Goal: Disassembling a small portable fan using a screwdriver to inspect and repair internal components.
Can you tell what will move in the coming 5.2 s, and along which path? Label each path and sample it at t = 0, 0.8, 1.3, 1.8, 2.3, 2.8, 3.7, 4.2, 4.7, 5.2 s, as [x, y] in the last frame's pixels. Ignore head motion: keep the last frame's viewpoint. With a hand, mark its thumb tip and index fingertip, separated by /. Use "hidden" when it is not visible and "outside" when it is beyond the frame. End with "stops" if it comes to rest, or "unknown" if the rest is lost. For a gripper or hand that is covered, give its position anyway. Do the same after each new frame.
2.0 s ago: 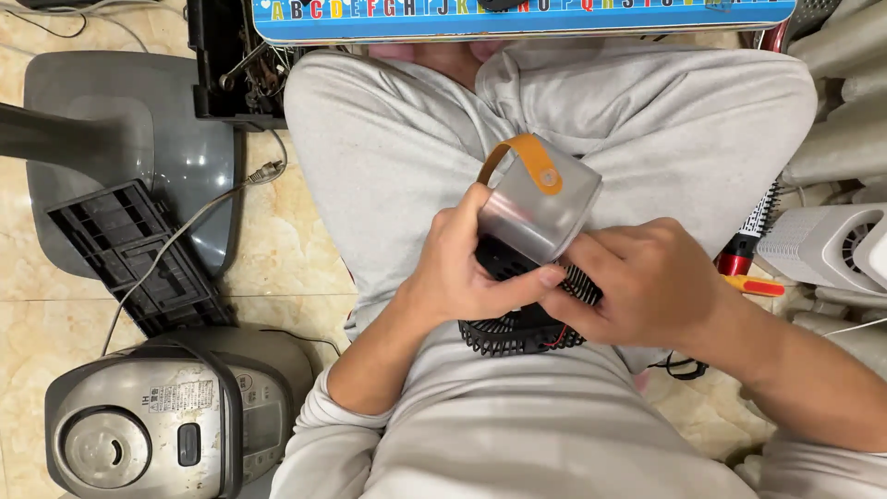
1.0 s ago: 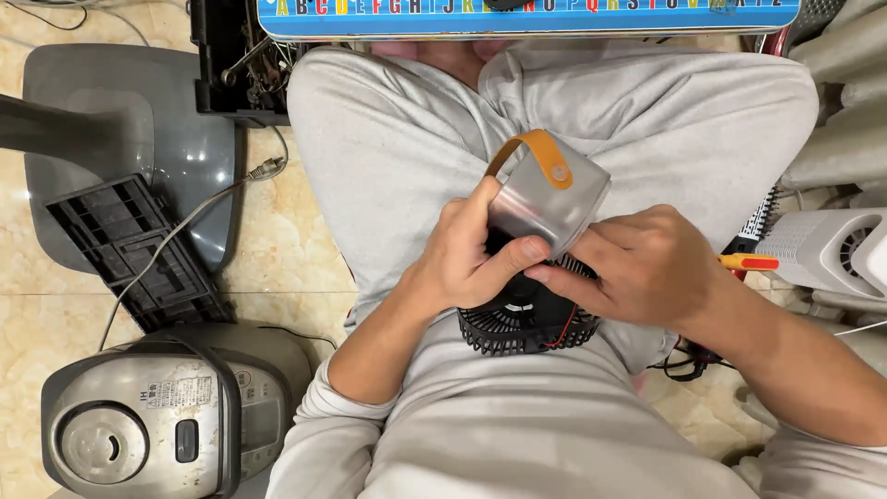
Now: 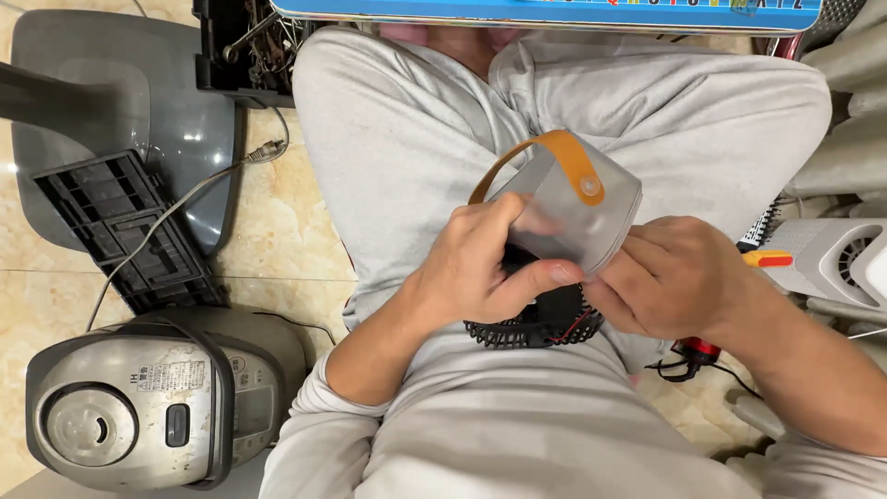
translucent fan housing with orange strap: [568, 208] [548, 193] [577, 214] [583, 220] [573, 207] [577, 206] [579, 203] [574, 201] [564, 201] [534, 209]
long screwdriver with yellow and red handle: [755, 258] [738, 263] [760, 257] [759, 262] [767, 261] [778, 257] [790, 262] [793, 261] [797, 260] [594, 224]
left hand: [576, 273]/[544, 234] [599, 276]/[549, 226] [606, 305]/[545, 250] [609, 313]/[559, 259] [557, 263]/[559, 216] [549, 246]/[564, 232] [544, 240]/[561, 227] [538, 229]/[559, 225] [530, 224]/[530, 229] [477, 173]/[516, 189]
right hand: [596, 260]/[598, 257] [587, 269]/[595, 260] [594, 289]/[610, 264] [599, 295]/[615, 276] [615, 269]/[601, 252] [614, 261]/[604, 244] [609, 258]/[601, 249] [605, 254]/[610, 257] [602, 249]/[613, 257] [623, 217]/[646, 221]

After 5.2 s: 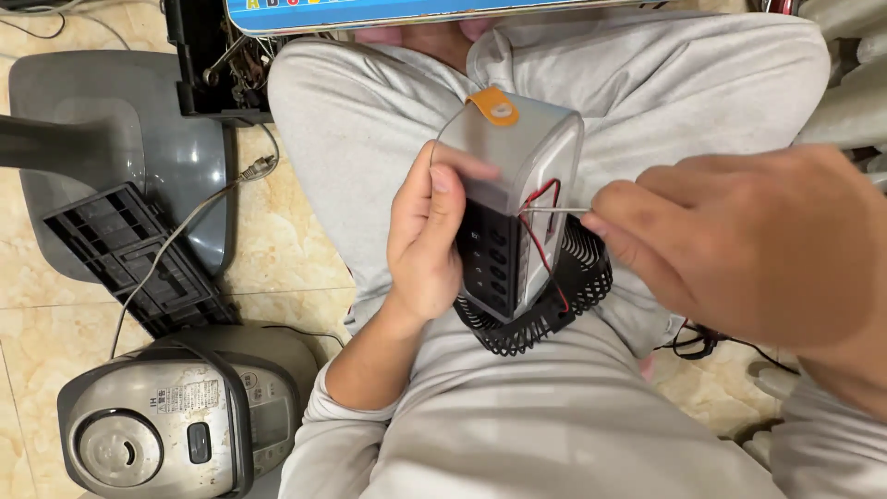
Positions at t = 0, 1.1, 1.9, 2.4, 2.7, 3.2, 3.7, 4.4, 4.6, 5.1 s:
translucent fan housing with orange strap: [510, 201] [519, 198] [533, 201] [540, 206] [540, 202] [532, 203] [526, 204] [513, 188] [504, 184] [504, 179]
long screwdriver with yellow and red handle: [575, 211] [560, 218] [868, 205] [770, 187] [769, 186] [780, 188] [771, 204] [863, 285] outside outside
left hand: [447, 170]/[492, 181] [440, 151]/[484, 169] [466, 174]/[502, 187] [473, 191]/[508, 205] [485, 212]/[524, 217] [496, 220]/[533, 225] [494, 217]/[532, 225] [485, 217]/[521, 212] [485, 219]/[517, 208] [494, 224]/[518, 207]
right hand: [604, 202]/[629, 203] [608, 219]/[617, 229] [585, 229]/[609, 231] [548, 241]/[544, 240] [548, 241]/[551, 239] [548, 232]/[568, 217] [574, 236]/[588, 229] [604, 226]/[623, 227] [615, 225]/[637, 232] [617, 228]/[637, 232]

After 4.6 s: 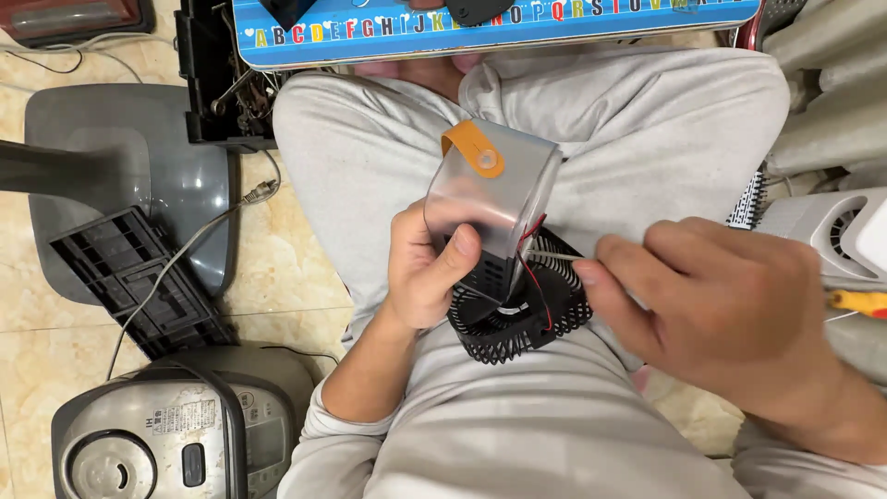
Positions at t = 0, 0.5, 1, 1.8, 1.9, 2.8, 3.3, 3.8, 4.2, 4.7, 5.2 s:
translucent fan housing with orange strap: [493, 205] [494, 200] [484, 199] [486, 203] [488, 205] [475, 193] [481, 193] [481, 192] [490, 197] [496, 207] [505, 221]
long screwdriver with yellow and red handle: [838, 299] [851, 303] [831, 330] [816, 292] [816, 294] [801, 353] [802, 331] [798, 319] [841, 269] [796, 204] [654, 262]
left hand: [476, 237]/[506, 227] [484, 242]/[506, 226] [483, 244]/[499, 222] [470, 242]/[498, 230] [472, 247]/[501, 234] [486, 247]/[493, 225] [490, 243]/[497, 227] [486, 239]/[493, 226] [486, 246]/[498, 231] [485, 256]/[506, 241] [479, 264]/[505, 256]
right hand: [597, 243]/[616, 249] [598, 246]/[617, 249] [579, 249]/[595, 242] [589, 249]/[602, 251] [580, 247]/[596, 248] [563, 255]/[578, 238] [580, 252]/[537, 207] [581, 242]/[543, 202] [585, 238]/[565, 224] [578, 234]/[575, 238] [571, 252]/[566, 247]

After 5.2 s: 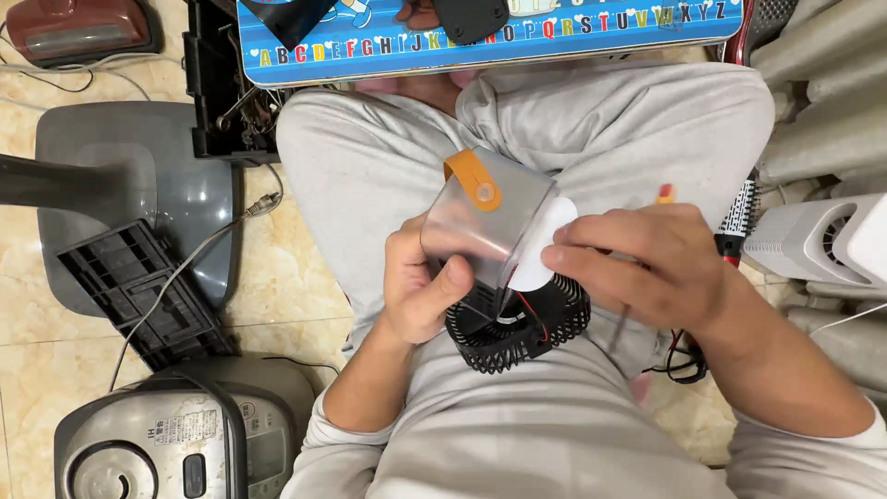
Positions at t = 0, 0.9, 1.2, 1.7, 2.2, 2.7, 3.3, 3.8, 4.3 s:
translucent fan housing with orange strap: [495, 229] [500, 247] [497, 239] [474, 228] [444, 255] [444, 255] [432, 248] [450, 228] [485, 236]
long screwdriver with yellow and red handle: [640, 266] [642, 285] [640, 300] [621, 246] [570, 344] [562, 376] [559, 385] [577, 316] [596, 243]
left hand: [469, 271]/[495, 263] [471, 306]/[483, 287] [462, 293]/[492, 281] [430, 264]/[465, 262] [330, 268]/[392, 260] [301, 269]/[395, 273] [285, 262]/[382, 261] [352, 194]/[399, 162] [404, 182]/[448, 176]
right hand: [561, 258]/[554, 253] [568, 275]/[560, 278] [564, 259]/[565, 228] [545, 258]/[548, 231] [527, 303]/[522, 284] [522, 317]/[510, 292] [513, 316]/[513, 304] [535, 274]/[537, 248] [523, 254]/[528, 240]

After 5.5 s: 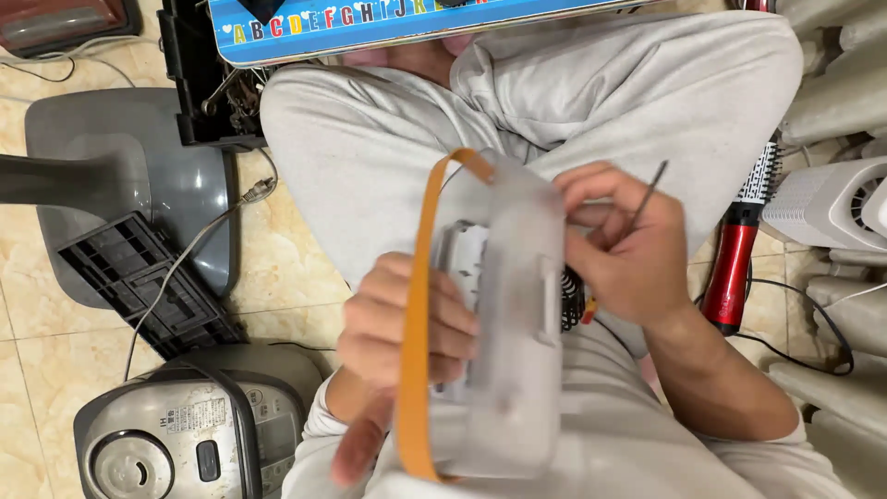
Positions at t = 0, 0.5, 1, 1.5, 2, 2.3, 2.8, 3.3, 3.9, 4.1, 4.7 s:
translucent fan housing with orange strap: [496, 319] [476, 304] [509, 331] [513, 357] [514, 383] [514, 401] [513, 417] [521, 426] [501, 423] [470, 413] [407, 317]
long screwdriver with yellow and red handle: [640, 211] [660, 285] [686, 387] [667, 350] [668, 368] [705, 413] [704, 431] [668, 397] [660, 372] [628, 363] [573, 324]
left hand: [353, 449]/[466, 367] [465, 346]/[476, 314] [503, 415]/[457, 403] [513, 435]/[461, 424] [502, 454]/[481, 451] [489, 457]/[469, 461] [455, 464]/[440, 467] [435, 471]/[425, 478] [431, 463]/[416, 469] [409, 450]/[429, 473] [392, 381]/[375, 287]
right hand: [560, 234]/[573, 210] [554, 283]/[556, 274] [566, 347]/[587, 328] [585, 364]/[607, 363] [583, 389]/[597, 378] [583, 382]/[582, 386] [606, 419]/[620, 414] [595, 417]/[594, 433] [559, 409]/[552, 385] [548, 397]/[529, 376] [523, 383]/[495, 355]

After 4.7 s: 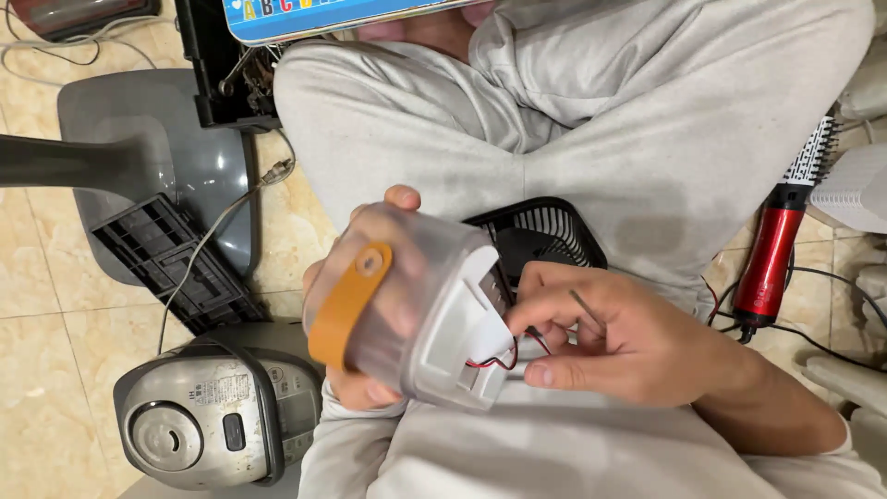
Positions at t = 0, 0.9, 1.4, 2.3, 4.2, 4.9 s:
translucent fan housing with orange strap: [416, 308] [444, 281] [450, 214] [525, 153] [532, 162] [513, 160]
long screwdriver with yellow and red handle: [592, 319] [598, 297] [605, 232] [648, 198] hidden [743, 360]
left hand: [398, 374]/[380, 279] [414, 325]/[419, 246] [367, 212]/[366, 147] [509, 231]/[450, 96] [514, 232]/[455, 105] [509, 220]/[438, 111]
right hand: [537, 378]/[508, 349] [530, 334]/[518, 335] [544, 297]/[529, 217] [564, 241]/[585, 146] unknown

